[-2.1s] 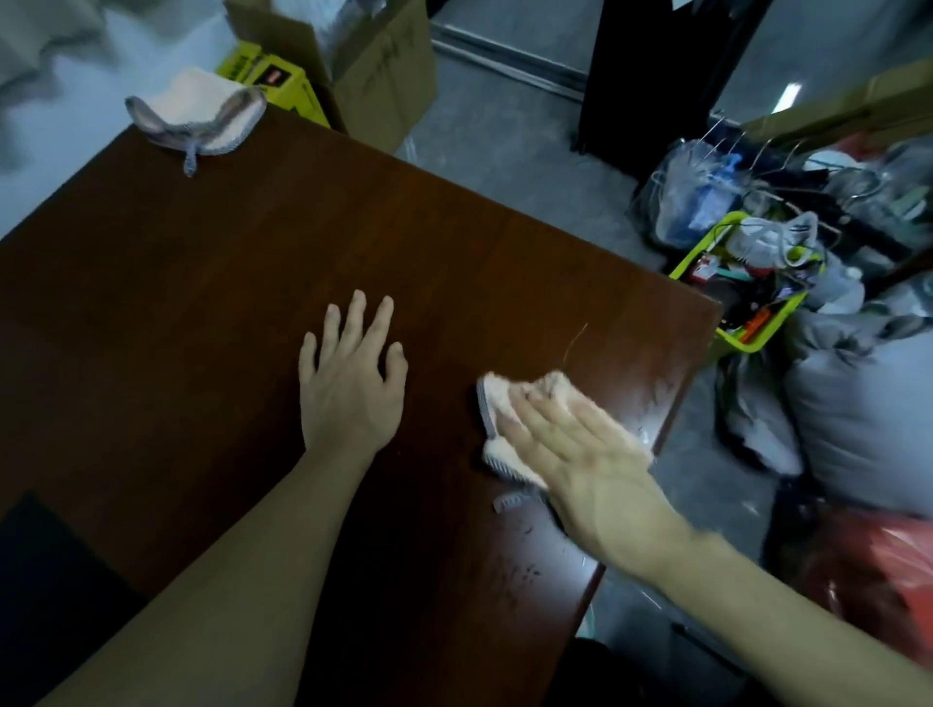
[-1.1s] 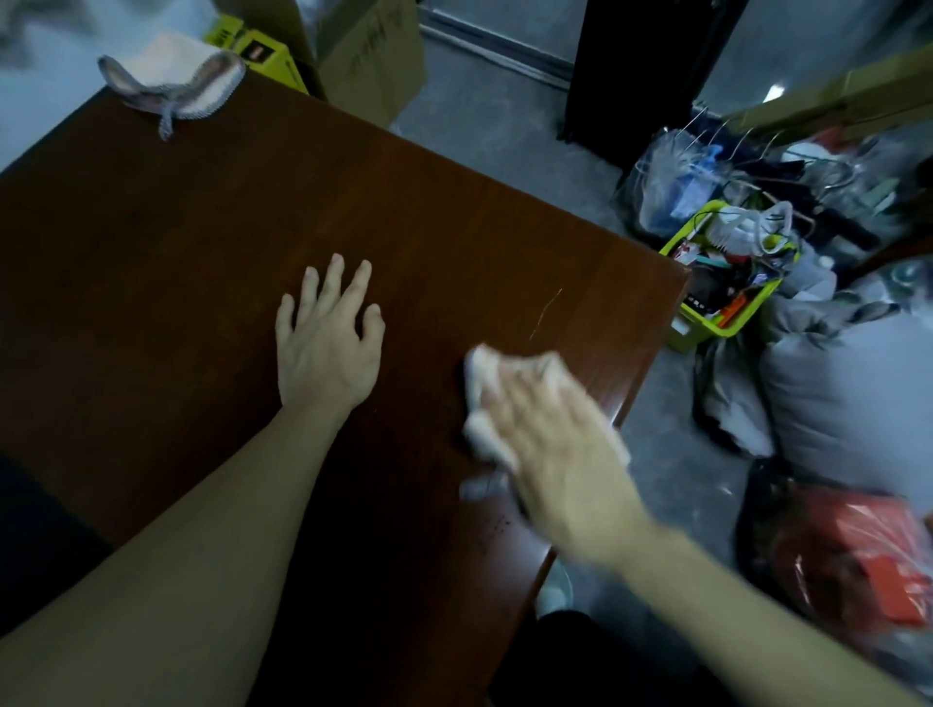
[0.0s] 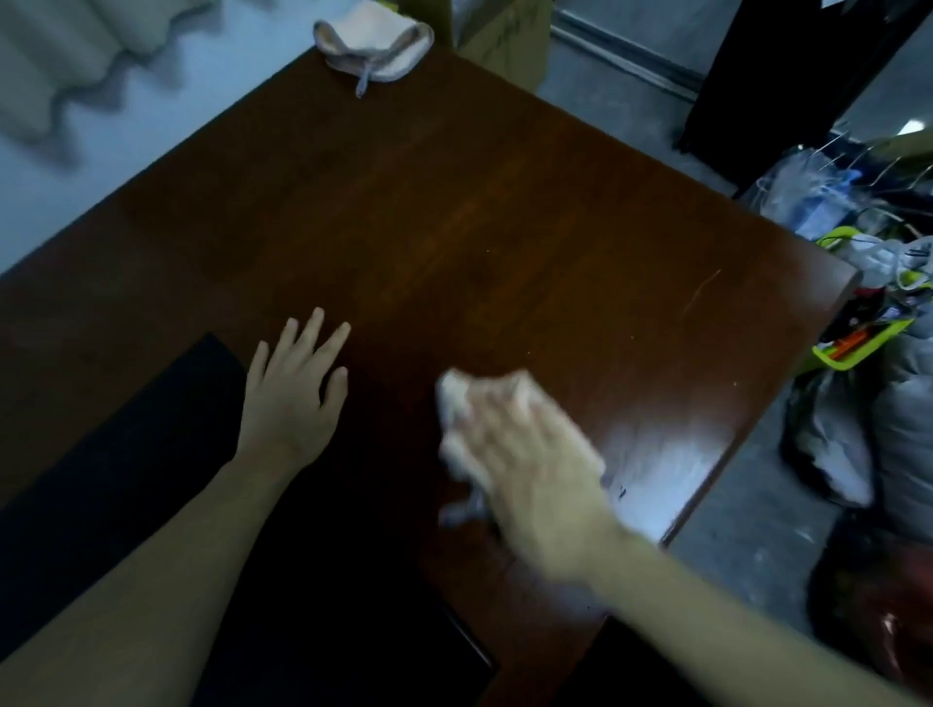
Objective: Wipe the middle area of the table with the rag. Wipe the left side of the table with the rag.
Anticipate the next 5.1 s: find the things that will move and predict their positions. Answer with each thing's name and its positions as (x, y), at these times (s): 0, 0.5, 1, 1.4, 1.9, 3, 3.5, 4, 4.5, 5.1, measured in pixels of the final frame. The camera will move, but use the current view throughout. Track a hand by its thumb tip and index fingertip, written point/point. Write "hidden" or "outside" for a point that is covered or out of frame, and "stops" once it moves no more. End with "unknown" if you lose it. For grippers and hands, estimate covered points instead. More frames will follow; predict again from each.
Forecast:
pale pink rag with checkered trim: (513, 434) (518, 340) (583, 341) (595, 451) (557, 532) (442, 624) outside outside (410, 602) (293, 706)
left hand: (340, 364)/(341, 324) (333, 361)/(335, 321) (331, 361)/(333, 321) (342, 375)/(354, 336) (403, 406)/(411, 362) (216, 549)/(217, 493) (149, 651)/(143, 586) outside/(86, 705) outside outside
right hand: (504, 445)/(489, 404) (471, 380)/(476, 316) (545, 362)/(549, 311) (571, 490)/(549, 424) (534, 578)/(525, 502) (440, 674)/(394, 604) outside outside (388, 669)/(359, 587) outside

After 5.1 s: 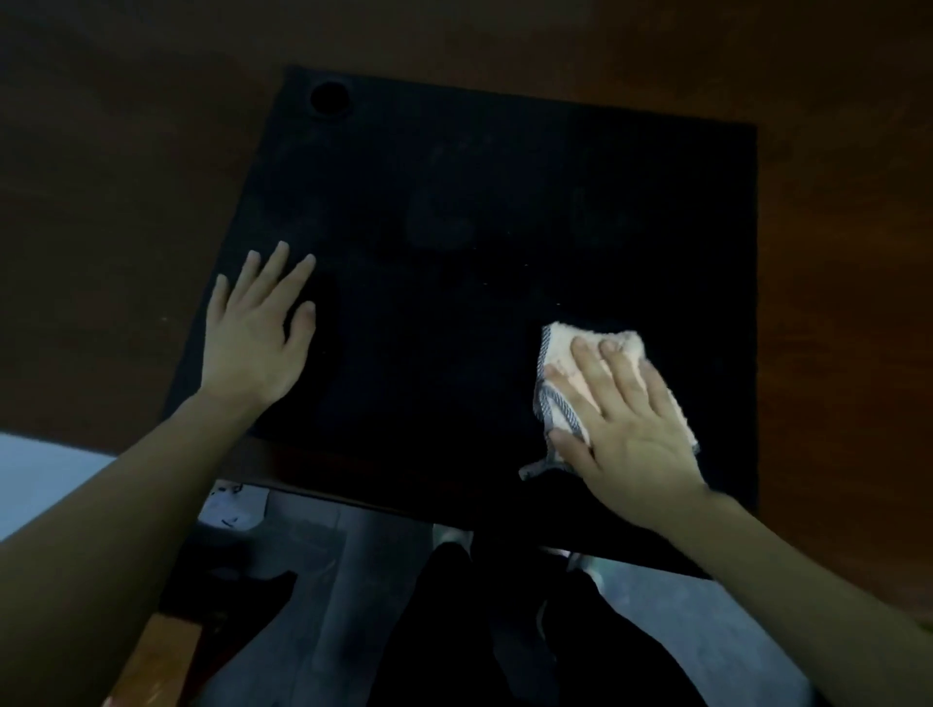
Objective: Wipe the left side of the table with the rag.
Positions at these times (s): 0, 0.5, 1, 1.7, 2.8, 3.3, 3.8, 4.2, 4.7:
pale pink rag with checkered trim: (608, 396) (468, 360) (470, 362) (358, 361) (254, 326) (232, 382) (276, 423) (100, 328) (69, 339)
left hand: (304, 300)/(304, 256) (316, 310)/(317, 264) (513, 379)/(501, 320) (397, 382)/(386, 320) (298, 313)/(252, 279) (273, 366)/(235, 334) (324, 426)/(297, 375) (139, 306)/(93, 278) (94, 320)/(66, 290)
right hand: (557, 426)/(558, 361) (446, 417)/(442, 330) (586, 356)/(577, 297) (422, 279)/(410, 224) (414, 316)/(401, 268) (415, 317)/(403, 272) (413, 320)/(402, 272) (357, 321)/(345, 270) (222, 299)/(211, 257)

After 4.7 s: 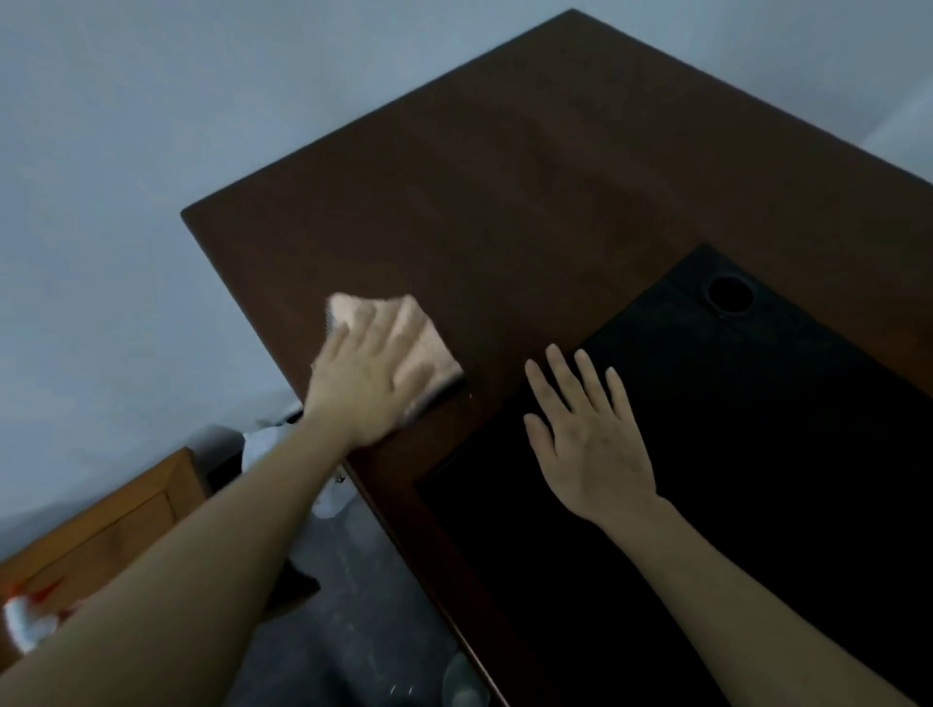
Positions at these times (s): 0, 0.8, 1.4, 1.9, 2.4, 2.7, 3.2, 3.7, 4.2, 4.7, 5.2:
pale pink rag with checkered trim: (389, 356) (382, 353) (384, 439) (316, 312) (432, 260) (451, 384) (404, 239) (420, 305) (394, 184) (363, 175) (339, 261)
left hand: (422, 360)/(411, 312) (418, 357)/(403, 308) (420, 447)/(411, 390) (353, 310)/(332, 271) (471, 259)/(446, 218) (496, 398)/(476, 338) (446, 236)/(418, 202) (457, 316)/(448, 262) (426, 179)/(410, 143) (391, 174)/(384, 142) (365, 279)/(371, 231)
right hand: (529, 415)/(535, 363) (541, 411)/(537, 365) (540, 412)/(538, 366) (545, 318)/(553, 290) (555, 319)/(557, 284) (553, 318)/(553, 283) (551, 319)/(552, 278) (550, 320)/(551, 286) (476, 254)/(488, 228) (481, 258)/(492, 239) (474, 258)/(484, 235)

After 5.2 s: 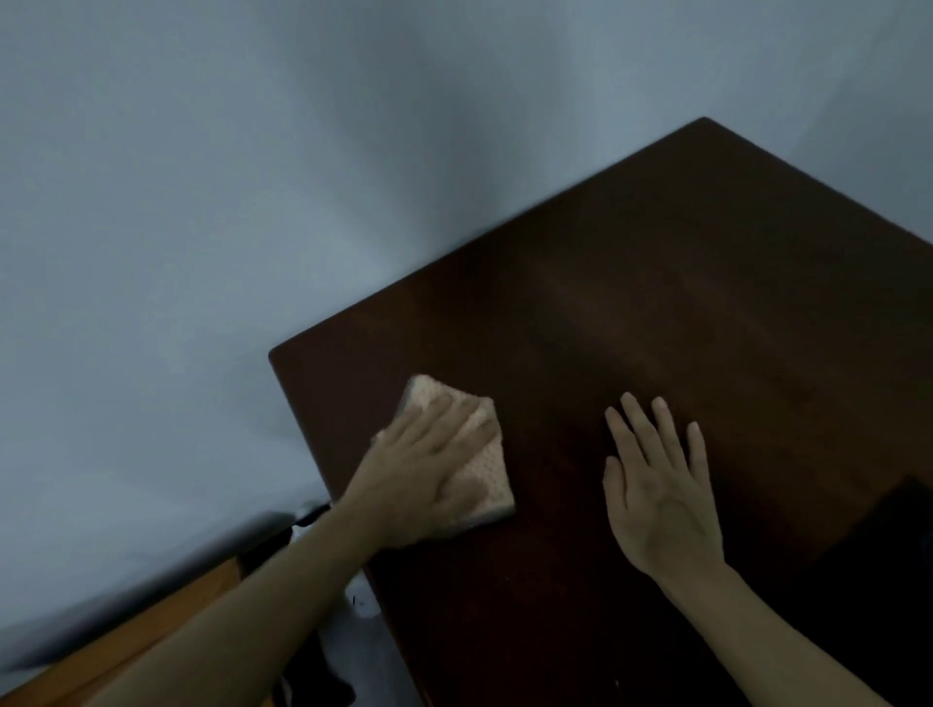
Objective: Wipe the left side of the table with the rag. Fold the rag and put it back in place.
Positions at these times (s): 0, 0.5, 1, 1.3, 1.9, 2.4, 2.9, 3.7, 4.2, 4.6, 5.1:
pale pink rag with checkered trim: (449, 453) (415, 416) (344, 362) (389, 480) (343, 427) (468, 662) outside outside outside outside outside
left hand: (480, 482)/(487, 414) (451, 424)/(436, 369) (383, 361)/(361, 320) (422, 500)/(417, 437) (381, 423)/(366, 388) (518, 680)/(499, 591) outside outside outside outside/(698, 695) outside
right hand: (610, 458)/(613, 415) (603, 459)/(603, 413) (591, 464)/(585, 421) (592, 464)/(585, 422) (594, 461)/(585, 418) (634, 526)/(616, 484) outside/(805, 682) outside outside outside outside

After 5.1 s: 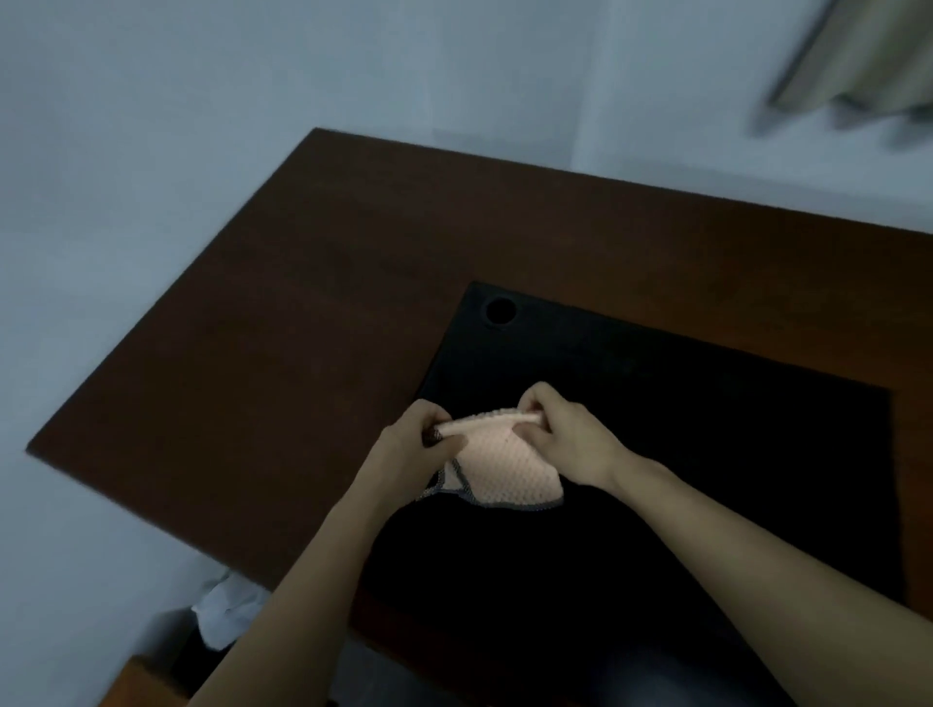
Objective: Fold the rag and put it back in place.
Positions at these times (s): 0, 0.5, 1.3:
pale pink rag with checkered trim: (497, 458) (859, 405) outside
left hand: (460, 435)/(451, 429) (829, 351)/(801, 353) outside
right hand: (513, 424)/(520, 417) (926, 354)/(916, 365) outside

